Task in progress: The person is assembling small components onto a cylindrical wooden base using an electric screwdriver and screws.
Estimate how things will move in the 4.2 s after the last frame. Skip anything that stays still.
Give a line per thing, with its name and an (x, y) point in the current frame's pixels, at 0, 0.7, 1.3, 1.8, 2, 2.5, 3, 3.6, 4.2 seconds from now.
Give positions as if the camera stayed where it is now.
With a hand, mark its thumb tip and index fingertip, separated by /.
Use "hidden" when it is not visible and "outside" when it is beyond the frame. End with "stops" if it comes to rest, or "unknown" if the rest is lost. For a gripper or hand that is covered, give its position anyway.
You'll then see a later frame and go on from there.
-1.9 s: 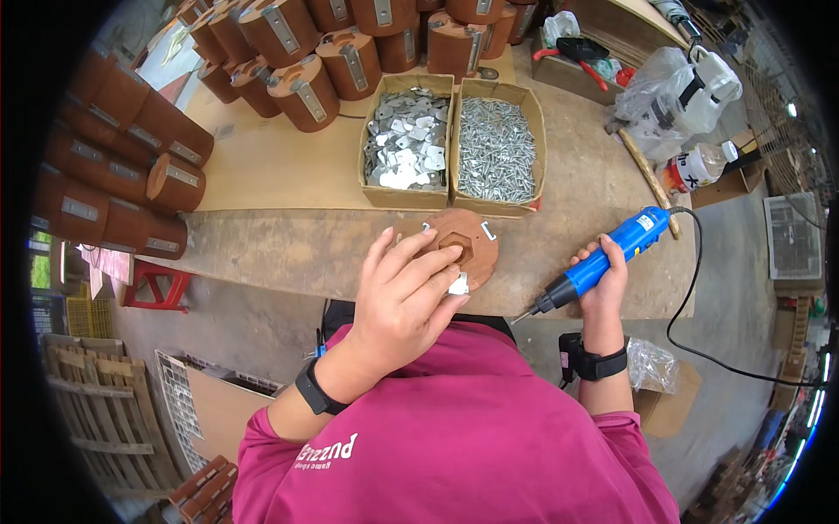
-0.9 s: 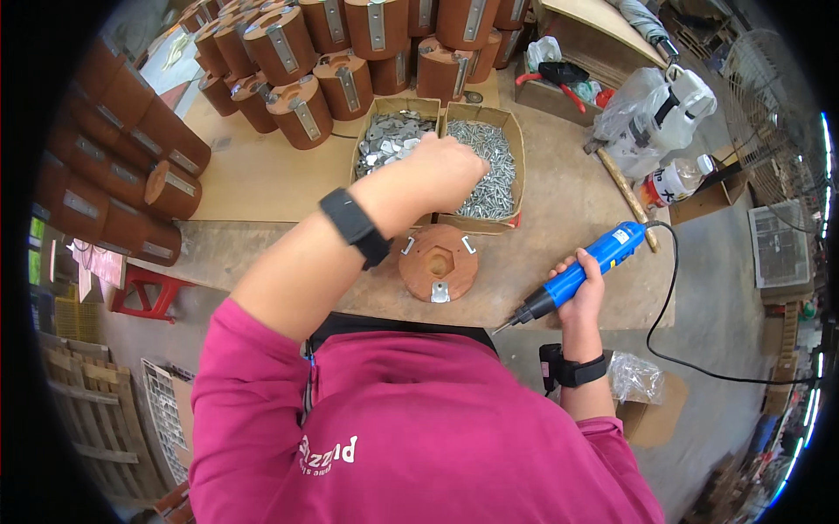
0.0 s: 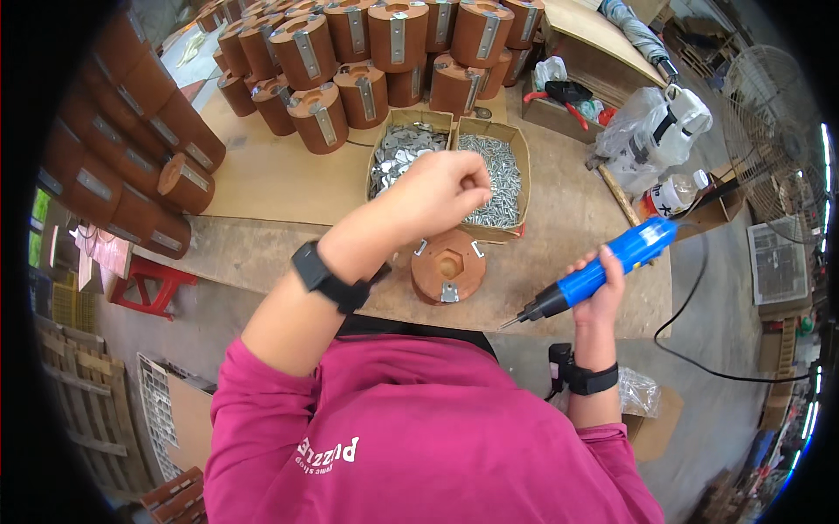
blue electric screwdriver: (603, 270) (664, 277) (670, 299) (670, 267) (653, 207) (625, 183) (602, 152) (589, 140) (590, 146)
small silver screw: (490, 194) (452, 290) (453, 294) (462, 290) (453, 290) (445, 288) (425, 295) hidden hidden
left hand: (486, 197)/(480, 195) (440, 296)/(438, 276) (438, 300)/(441, 286) (453, 297)/(457, 286) (445, 305)/(457, 286) (436, 307)/(452, 281) (447, 312)/(452, 271) (460, 307)/(455, 274) (459, 305)/(452, 276)
right hand: (605, 250)/(598, 247) (724, 283)/(723, 187) (727, 321)/(729, 203) (680, 280)/(675, 149) (542, 219)/(589, 134) (487, 227)/(534, 136) (471, 209)/(509, 138) (456, 206)/(484, 150) (463, 208)/(494, 141)

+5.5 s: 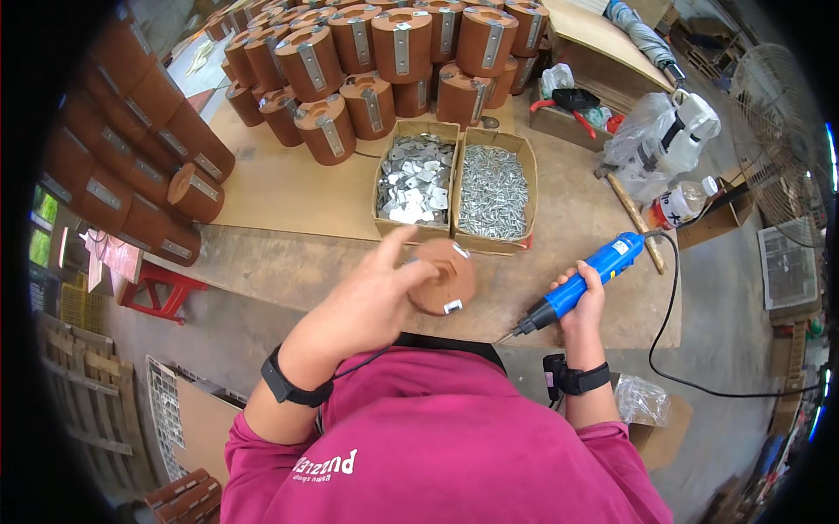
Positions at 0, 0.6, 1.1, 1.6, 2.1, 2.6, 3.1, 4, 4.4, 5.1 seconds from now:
blue electric screwdriver: (582, 282) (582, 282) (582, 282) (582, 286) (582, 285) (582, 284) (601, 286) (677, 291) (675, 286) (670, 275)
brown wooden cylinder base: (438, 276) (466, 277) stops
small silver screw: hidden hidden hidden hidden hidden hidden hidden (488, 306) (476, 317) (480, 309)
left hand: (410, 306)/(430, 273) (463, 296)/(461, 249) (407, 197)/(405, 186) (458, 290)/(471, 285) (455, 315)/(463, 284) (470, 318)/(467, 276) (477, 216)/(477, 203) (484, 314)/(480, 302) (467, 328)/(468, 320) (467, 316)/(475, 305)

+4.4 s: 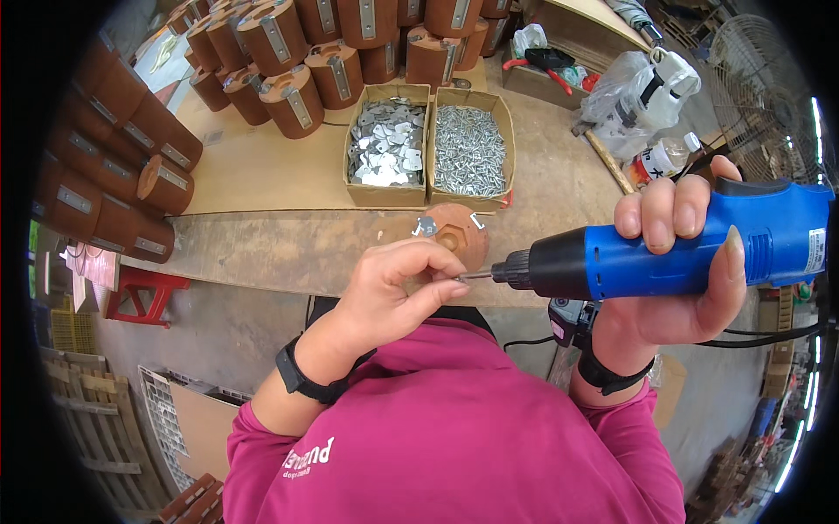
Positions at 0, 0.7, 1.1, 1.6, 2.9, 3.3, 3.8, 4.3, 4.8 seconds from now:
blue electric screwdriver: (675, 227) (673, 209) (649, 156) (640, 136) (620, 128) (639, 185) (598, 236) (647, 202) (630, 185)
small silver screw: (461, 276) (465, 267) (454, 262) (439, 267) hidden hidden hidden hidden hidden
left hand: (453, 288)/(454, 279) (452, 276)/(460, 264) (430, 276)/(459, 254) (447, 288)/(458, 243) (464, 278)/(450, 251) (465, 286)/(447, 252) (465, 290)/(450, 256) (459, 281)/(450, 256) (461, 279)/(451, 256)

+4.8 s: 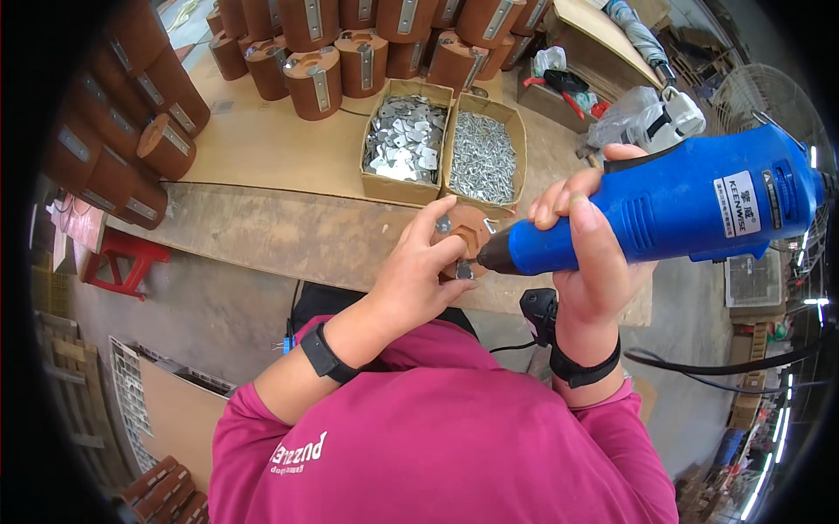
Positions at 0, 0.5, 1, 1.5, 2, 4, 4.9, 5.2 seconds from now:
blue electric screwdriver: (649, 210) (648, 205) (668, 232) (626, 243) (642, 240) (629, 238) (631, 158) (625, 142)
left hand: (463, 281)/(458, 258) (461, 282)/(459, 258) (458, 283)/(459, 257) (445, 288)/(446, 218) (457, 286)/(439, 213) (412, 219)/(415, 206) (460, 280)/(457, 209) (459, 280)/(456, 208)
right hand: (580, 200)/(612, 142) (551, 208)/(584, 143) (663, 219)/(674, 174) (626, 225)/(621, 217) (655, 219)/(649, 194) (646, 215)/(641, 202) (549, 152)/(590, 106) (533, 147)/(567, 101)

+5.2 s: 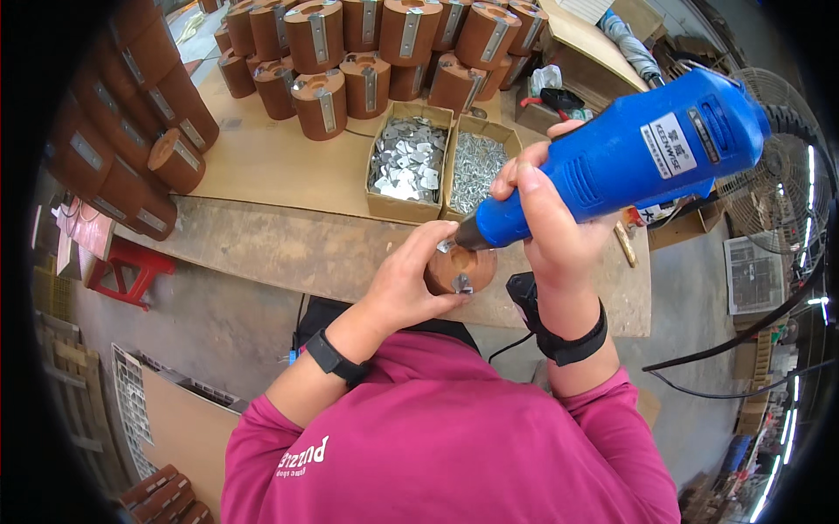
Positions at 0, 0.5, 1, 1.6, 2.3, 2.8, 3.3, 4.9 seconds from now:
blue electric screwdriver: (610, 160) (626, 191) (598, 262) (564, 273) stops
small metal plate: (444, 245) (444, 245) (444, 245) (468, 246) (490, 246) (487, 240) stops
small metal plate: (463, 283) (463, 283) (464, 286) (458, 260) (452, 229) (457, 222) stops
left hand: (460, 295)/(456, 227) (462, 299)/(455, 229) (460, 300)/(457, 274) (476, 286)/(457, 259) (460, 297)/(459, 261) (414, 164)/(419, 149) (406, 155)/(403, 151) (455, 297)/(462, 270)
right hand: (524, 170)/(555, 124) (598, 170)/(615, 142) (609, 240)/(605, 237) (572, 251)/(567, 254) stops

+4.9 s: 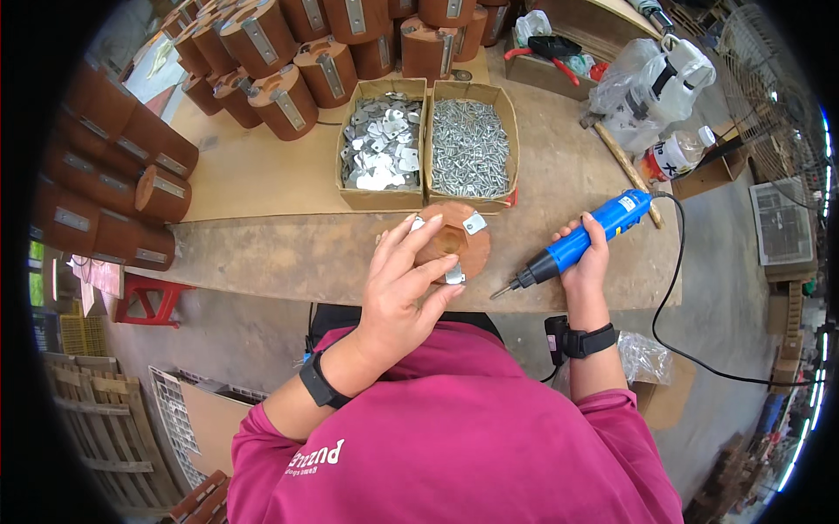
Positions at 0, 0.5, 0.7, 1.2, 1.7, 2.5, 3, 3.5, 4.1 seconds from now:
blue electric screwdriver: (581, 241) (581, 240) (581, 240) (584, 241) (686, 226) (711, 256) (730, 240) (677, 121) (651, 103)
small silver screw: hidden hidden hidden hidden hidden (453, 270) (459, 272) (455, 277) (438, 294)
left hand: (450, 289)/(452, 259) (449, 289)/(454, 258) (453, 290)/(453, 253) (465, 172)/(465, 160) (465, 156)/(461, 153) (444, 279)/(449, 265) (455, 283)/(455, 273) (444, 276)/(459, 261) (443, 292)/(458, 259)
right hand: (587, 216)/(582, 219) (587, 216)/(582, 220) (587, 215)/(582, 219) (588, 218)/(583, 219) (703, 213)/(696, 168) (754, 267)/(736, 120) (720, 266)/(698, 76) (512, 174)/(555, 67) (472, 187)/(510, 90)

